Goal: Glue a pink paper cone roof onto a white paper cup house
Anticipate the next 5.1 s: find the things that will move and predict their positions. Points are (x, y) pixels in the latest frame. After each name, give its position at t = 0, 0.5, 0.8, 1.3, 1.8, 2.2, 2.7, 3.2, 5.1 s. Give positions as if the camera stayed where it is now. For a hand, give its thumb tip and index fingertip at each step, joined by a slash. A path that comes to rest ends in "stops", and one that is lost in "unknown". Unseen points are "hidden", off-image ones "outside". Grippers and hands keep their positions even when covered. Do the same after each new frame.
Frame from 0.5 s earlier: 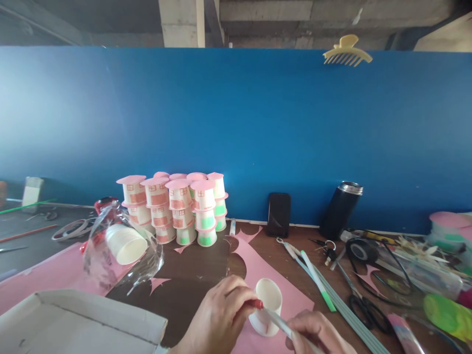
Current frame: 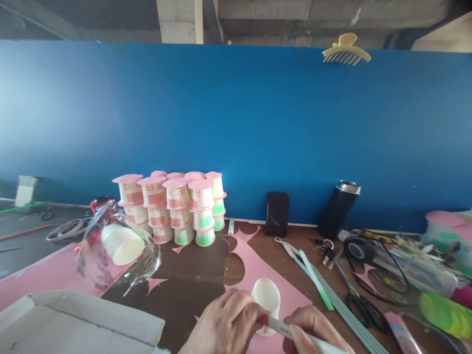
white marker with red cap: (296, 335) (275, 322) (247, 341) hidden hidden hidden hidden hidden hidden
left hand: (256, 320)/(261, 322) (242, 299)/(248, 303) (241, 342)/(251, 352) (235, 280)/(229, 309) (236, 278)/(231, 301) (236, 279)/(232, 300) (237, 280)/(233, 300) (245, 291)/(243, 263) (243, 287)/(245, 267)

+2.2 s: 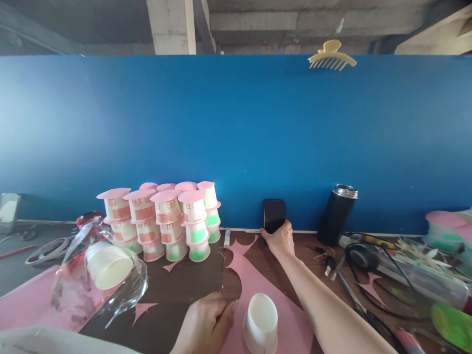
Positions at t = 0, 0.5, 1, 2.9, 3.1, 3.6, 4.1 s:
left hand: (232, 300)/(228, 325) (232, 302)/(228, 326) (240, 316)/(238, 282) (239, 310)/(240, 286) stops

